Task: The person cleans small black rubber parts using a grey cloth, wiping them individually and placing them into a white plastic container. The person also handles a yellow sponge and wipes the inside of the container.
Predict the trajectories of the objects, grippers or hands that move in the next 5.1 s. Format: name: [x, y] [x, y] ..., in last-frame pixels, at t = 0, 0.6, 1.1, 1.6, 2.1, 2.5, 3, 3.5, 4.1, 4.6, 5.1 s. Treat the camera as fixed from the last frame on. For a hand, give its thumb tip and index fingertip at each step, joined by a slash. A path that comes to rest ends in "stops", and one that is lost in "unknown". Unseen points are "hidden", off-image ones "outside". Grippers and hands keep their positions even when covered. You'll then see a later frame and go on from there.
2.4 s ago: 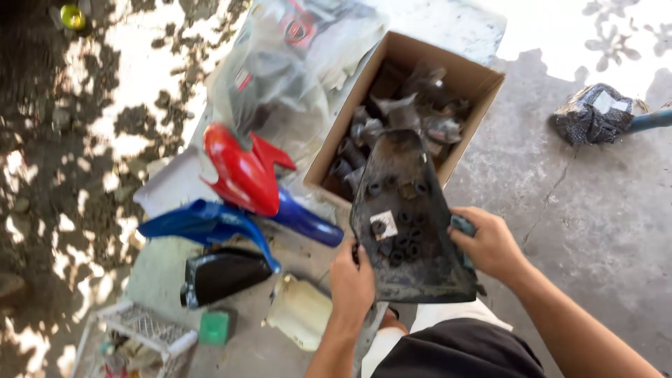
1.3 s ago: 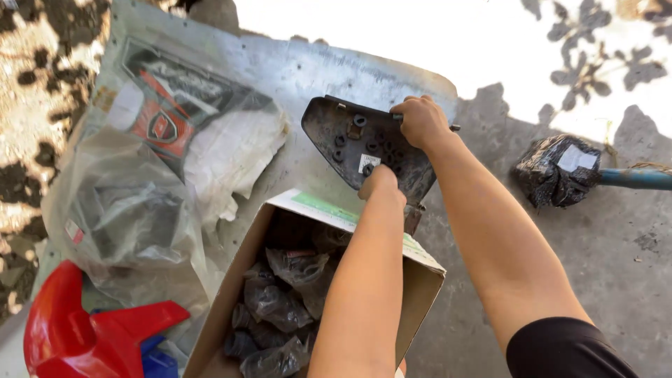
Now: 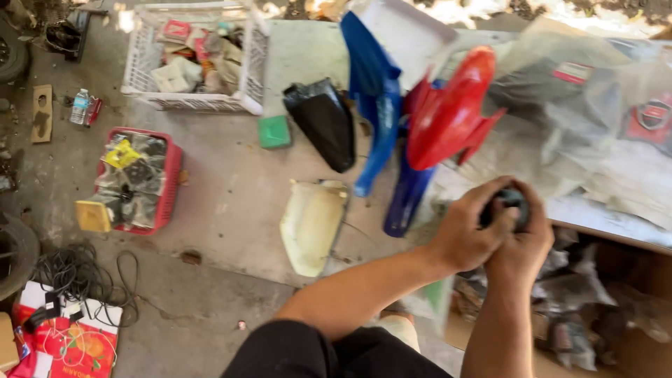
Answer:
grey-blue cloth: [508, 207] [318, 211] [254, 192] [149, 164] [133, 144] [147, 142] [207, 120] [199, 154] [158, 191] [199, 216] [184, 265]
red basket of bagged parts: [134, 181] [134, 181] [134, 181] [134, 181] [127, 193] [128, 199] [194, 176] [202, 192] stops
clear plastic container: [107, 213] [107, 213] [107, 213] [107, 213] [103, 221] [102, 228] [177, 215] [177, 218] [142, 216] [175, 259] [155, 318]
yellow square lid: [92, 216] [92, 216] [92, 216] [92, 216] [91, 233] [86, 243] [166, 231] [165, 227] [101, 211] [132, 246] [111, 358]
pile of small black rubber parts: hidden hidden hidden hidden hidden hidden hidden hidden [147, 215] [181, 259] hidden
left hand: [510, 215]/[510, 180] [312, 212]/[314, 209] [239, 193]/[244, 187] [128, 225]/[114, 228] [127, 242]/[114, 239] [120, 246]/[111, 246] [204, 235]/[190, 235] [193, 230]/[147, 229] [139, 246]/[132, 193] [152, 257]/[149, 229] [215, 313]/[106, 278]
right hand: [498, 205]/[515, 186] [319, 213]/[316, 206] [262, 195]/[259, 186] [148, 172]/[144, 163] [133, 146]/[129, 140] [144, 146]/[144, 142] [207, 125]/[198, 118] [200, 159]/[187, 148] [150, 197]/[144, 184] [186, 205]/[188, 168] [115, 314]/[95, 275]

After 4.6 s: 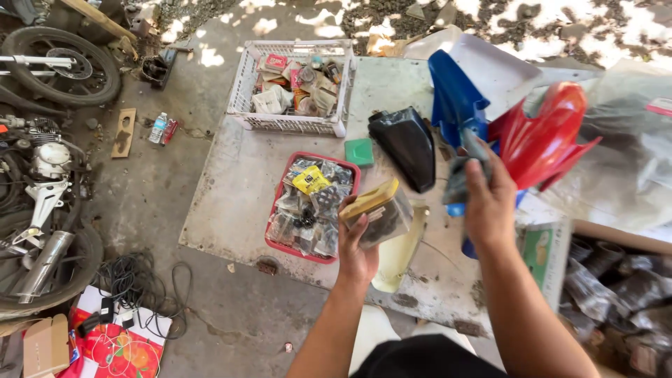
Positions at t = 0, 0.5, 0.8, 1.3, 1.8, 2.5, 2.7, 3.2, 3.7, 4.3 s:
grey-blue cloth: [465, 173] [449, 208] [440, 230] [442, 231] [425, 234] [414, 275] [398, 288] [459, 265] [477, 276] [491, 268]
clear plastic container: [382, 220] [401, 253] [417, 282] [400, 280] [382, 272] [394, 273] [402, 284] [421, 312] [431, 291] [429, 296]
yellow square lid: [370, 200] [467, 242] [427, 286] [409, 284] [394, 275] [410, 252] [422, 249] [446, 334] [428, 266] [434, 270]
pile of small black rubber parts: [382, 223] hidden hidden hidden hidden hidden hidden hidden [434, 282] hidden
left hand: [365, 215]/[352, 197] [447, 258]/[401, 205] [457, 302]/[417, 227] [439, 293]/[399, 226] [425, 284]/[369, 222] [427, 277]/[372, 235] [423, 280]/[380, 253] [447, 323]/[425, 283] [422, 286]/[392, 205] [435, 311]/[398, 202]
right hand: [463, 163]/[464, 138] [401, 235]/[401, 200] [451, 233]/[447, 195] [448, 241]/[453, 218] [419, 247]/[416, 238] [400, 297]/[392, 281] [405, 280]/[389, 253] [465, 227]/[444, 213] [502, 239]/[477, 210] [442, 282]/[464, 226]

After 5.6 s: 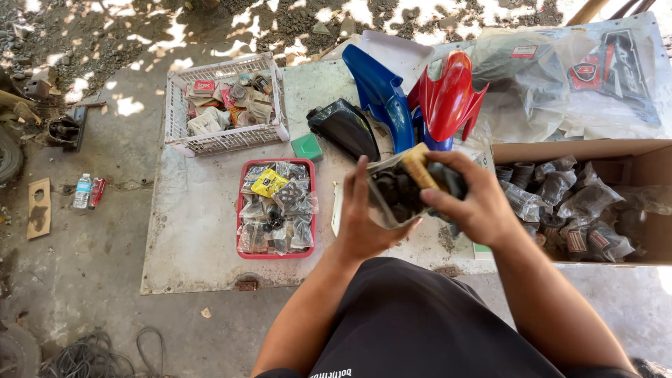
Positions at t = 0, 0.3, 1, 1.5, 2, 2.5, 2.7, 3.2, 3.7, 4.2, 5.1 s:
grey-blue cloth: [449, 189] [451, 207] [393, 236] [373, 241] [369, 235] [375, 233] [371, 211] [361, 221] [438, 261] [457, 290] [453, 250]
clear plastic container: [397, 192] [395, 195] [369, 240] [359, 252] [359, 250] [361, 254] [361, 247] [364, 254] [414, 258] [436, 258] [439, 261]
yellow square lid: [419, 168] [430, 173] [385, 212] [365, 222] [364, 218] [372, 219] [363, 211] [356, 222] [440, 242] [456, 268] [418, 229]
pile of small black rubber parts: [397, 191] [395, 193] [364, 224] [352, 232] [351, 220] stops
left hand: [415, 216]/[368, 156] [415, 224]/[353, 168] [373, 238]/[350, 209] [360, 229]/[348, 222] [345, 220]/[344, 231] [356, 230]/[344, 221] [354, 239]/[338, 210] [359, 242]/[343, 206] [401, 256]/[397, 220] [423, 253]/[423, 223] [409, 219]/[411, 217]
right hand: [414, 195]/[419, 154] [428, 188]/[420, 148] [381, 213]/[378, 199] [360, 217]/[363, 217] [358, 211]/[362, 215] [368, 209]/[370, 213] [355, 212]/[367, 208] [348, 227]/[360, 214] [442, 233]/[440, 235] [477, 258]/[466, 264] [450, 248]/[456, 240]

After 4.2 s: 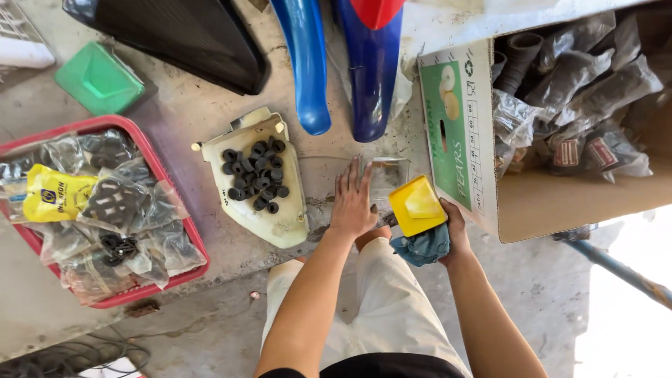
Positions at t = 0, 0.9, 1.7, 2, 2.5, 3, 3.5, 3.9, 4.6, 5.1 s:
grey-blue cloth: [422, 247] [416, 198] [400, 193] [401, 185] [403, 200] [423, 205] [387, 211] [257, 191] [224, 182] [261, 288]
clear plastic container: [387, 181] [394, 181] [380, 180] [379, 176] [383, 175] [404, 175] [384, 171] stops
yellow square lid: [417, 206] [361, 167] [375, 173] [376, 170] [377, 169] [343, 151] [323, 148] stops
handful of small black rubber parts: hidden hidden hidden hidden hidden hidden hidden hidden [233, 211] [216, 256]
left hand: [373, 208]/[368, 163] [345, 159]/[347, 151] [360, 164]/[358, 166] [374, 170]/[357, 163] [358, 177]/[349, 171] [322, 162]/[324, 165] [352, 188]/[355, 189] [229, 197]/[219, 191] [196, 176]/[217, 173] [208, 239]/[212, 229]
right hand: [449, 201]/[431, 201] [412, 194]/[419, 179] [396, 190]/[402, 178] [396, 187]/[403, 174] [404, 188]/[407, 176] [423, 191]/[427, 181] [392, 187]/[403, 172] [264, 200]/[249, 177] [234, 196]/[215, 173] [263, 288]/[248, 263]

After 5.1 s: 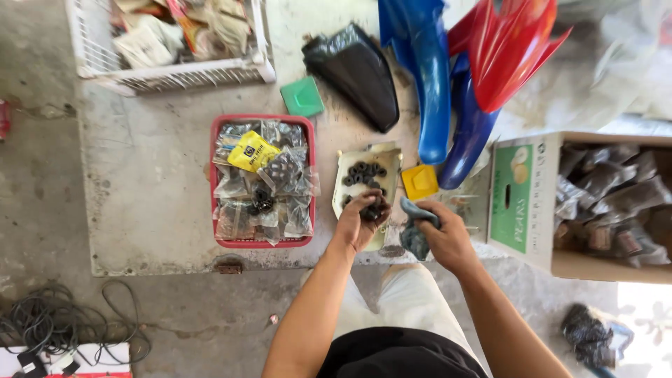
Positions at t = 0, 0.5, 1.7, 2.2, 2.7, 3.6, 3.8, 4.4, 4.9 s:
grey-blue cloth: [417, 226] [481, 330] outside [571, 367] [588, 340] outside outside outside outside
handful of small black rubber parts: [372, 210] [441, 293] [531, 311] [499, 324] [520, 356] outside outside [531, 368] [527, 373]
left hand: [371, 197]/[376, 191] [438, 264]/[456, 259] [539, 295]/[537, 282] [507, 290]/[512, 296] [533, 322]/[535, 332] [590, 369]/outside [571, 358]/[587, 376] [552, 339]/[564, 320] [543, 339]/[544, 331]
right hand: [418, 225]/[413, 208] [501, 332]/[478, 308] outside outside/[576, 362] [618, 335]/[603, 308] outside/[652, 309] outside outside/[618, 366] outside/[591, 372]

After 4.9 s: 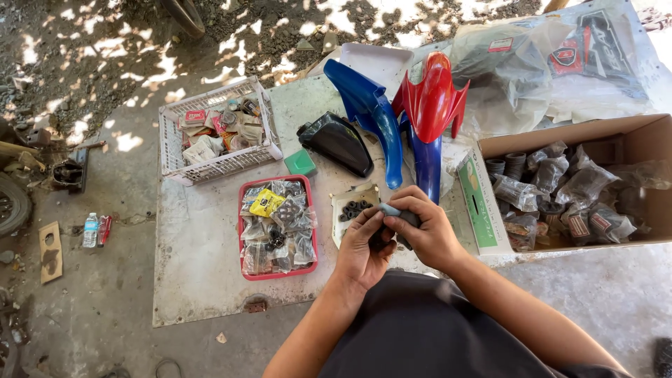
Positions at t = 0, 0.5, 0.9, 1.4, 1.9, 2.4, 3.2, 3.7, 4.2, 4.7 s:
grey-blue cloth: [399, 218] [419, 208] [406, 214] [401, 215] [394, 211] [409, 212] [403, 225] [426, 225] [407, 225] [380, 242]
handful of small black rubber parts: [379, 237] [377, 229] [387, 240] [381, 234] [378, 229] [387, 227] [379, 233] [376, 218] [383, 226] [377, 220]
left hand: [378, 214]/[380, 211] [379, 218]/[381, 203] [390, 217]/[391, 214] [380, 217]/[382, 210] [376, 211]/[377, 209] [382, 213]/[390, 215] [376, 213]/[384, 210] [368, 204]/[380, 205] [378, 212]/[386, 203] [367, 204]/[370, 210]
right hand: [383, 217]/[383, 209] [414, 188]/[411, 196] [392, 205]/[394, 209] [389, 216]/[387, 210] [397, 212]/[385, 204] [412, 193]/[402, 191] [393, 212]/[392, 208] [421, 211]/[403, 211] [395, 221]/[390, 215] [380, 244]/[378, 246]

